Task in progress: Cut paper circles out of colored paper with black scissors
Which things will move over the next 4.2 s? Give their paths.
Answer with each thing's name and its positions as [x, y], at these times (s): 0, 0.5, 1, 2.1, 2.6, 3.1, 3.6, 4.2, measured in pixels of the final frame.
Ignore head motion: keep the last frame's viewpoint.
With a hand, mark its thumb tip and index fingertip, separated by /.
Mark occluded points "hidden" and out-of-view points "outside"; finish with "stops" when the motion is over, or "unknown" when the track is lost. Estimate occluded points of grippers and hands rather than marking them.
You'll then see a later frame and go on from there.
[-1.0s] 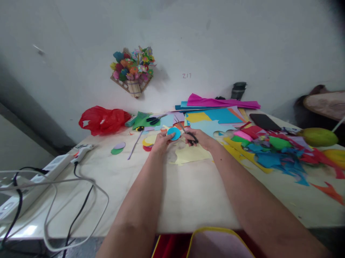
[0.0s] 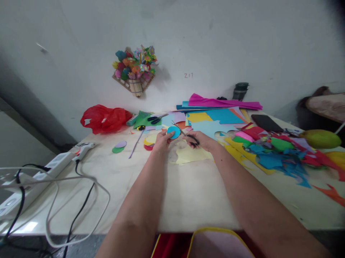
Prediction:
black-handled scissors: [187, 135] [186, 136] [191, 127] [192, 127] [182, 134] stops
blue paper circle with pale yellow backing: [173, 133] [173, 133] [179, 137] [176, 133] [172, 131] stops
left hand: [175, 132]/[174, 132] [175, 132]/[174, 132] [181, 137]/[180, 138] [180, 134]/[178, 132] [174, 131]/[172, 130] stops
right hand: [184, 137]/[189, 142] [184, 138]/[189, 141] [184, 133]/[187, 129] [183, 129]/[188, 128] [178, 137]/[182, 140] stops

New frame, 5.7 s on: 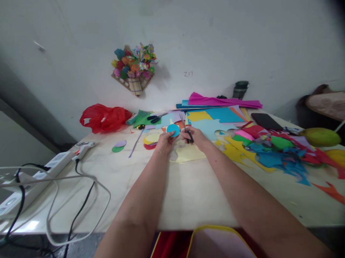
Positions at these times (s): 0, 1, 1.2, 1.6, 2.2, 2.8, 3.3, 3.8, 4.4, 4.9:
left hand: [175, 131]/[174, 130] [182, 133]/[180, 133] [182, 132]/[181, 132] [180, 130]/[178, 131] [176, 128]/[173, 129] stops
right hand: [178, 134]/[183, 133] [183, 133]/[186, 127] [182, 134]/[185, 128] [179, 134]/[184, 129] [177, 136]/[182, 140] stops

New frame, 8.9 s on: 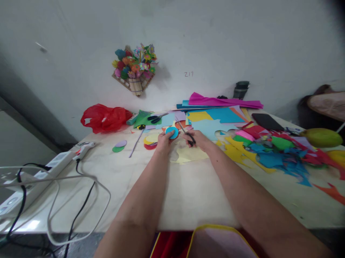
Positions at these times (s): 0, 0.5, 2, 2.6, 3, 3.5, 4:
black-handled scissors: [186, 133] [191, 126] [184, 135] stops
left hand: [176, 130]/[174, 129] [182, 134]/[179, 135] [176, 128]/[173, 129] stops
right hand: [179, 137]/[184, 138] [182, 132]/[188, 125] [180, 139]/[185, 142] stops

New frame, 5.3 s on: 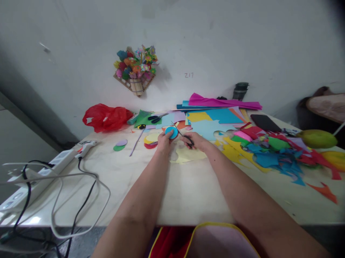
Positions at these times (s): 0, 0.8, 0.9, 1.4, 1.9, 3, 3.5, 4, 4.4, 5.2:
black-handled scissors: [183, 135] [183, 136] [183, 136] [184, 135] [183, 136] [183, 136] [182, 137] [183, 136] [184, 136] [192, 126]
blue paper circle with pale yellow backing: [171, 133] [171, 133] [171, 133] [172, 133] [171, 133] [170, 133] [170, 133] [169, 133] [170, 133] [179, 135]
left hand: [175, 129]/[172, 130] [174, 129]/[172, 130] [175, 129]/[172, 130] [176, 129]/[174, 130] [175, 130]/[173, 130] [174, 129]/[171, 130] [173, 130]/[171, 130] [173, 130]/[172, 130] [174, 130]/[172, 130] [184, 135]/[183, 135]
right hand: [179, 139]/[183, 141] [179, 139]/[184, 142] [179, 140]/[184, 142] [178, 139]/[184, 141] [179, 139]/[183, 141] [179, 140]/[183, 142] [178, 141]/[184, 142] [178, 141]/[184, 142] [178, 141]/[185, 142] [183, 132]/[188, 128]

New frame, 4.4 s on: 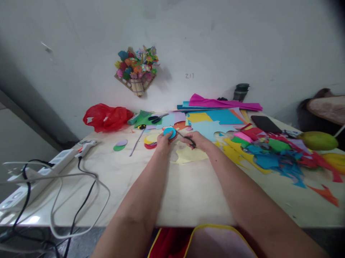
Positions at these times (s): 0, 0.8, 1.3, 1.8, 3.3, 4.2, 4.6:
black-handled scissors: [184, 137] [192, 127] [190, 126] [190, 126] [187, 136] stops
blue paper circle with pale yellow backing: [170, 133] [179, 136] [181, 137] [180, 135] [175, 134] stops
left hand: [174, 130]/[172, 130] [185, 136]/[183, 136] [188, 137]/[185, 136] [185, 133]/[184, 135] [179, 131]/[176, 132] stops
right hand: [179, 141]/[185, 142] [183, 132]/[189, 129] [185, 133]/[187, 128] [184, 132]/[187, 127] [181, 139]/[188, 142] stops

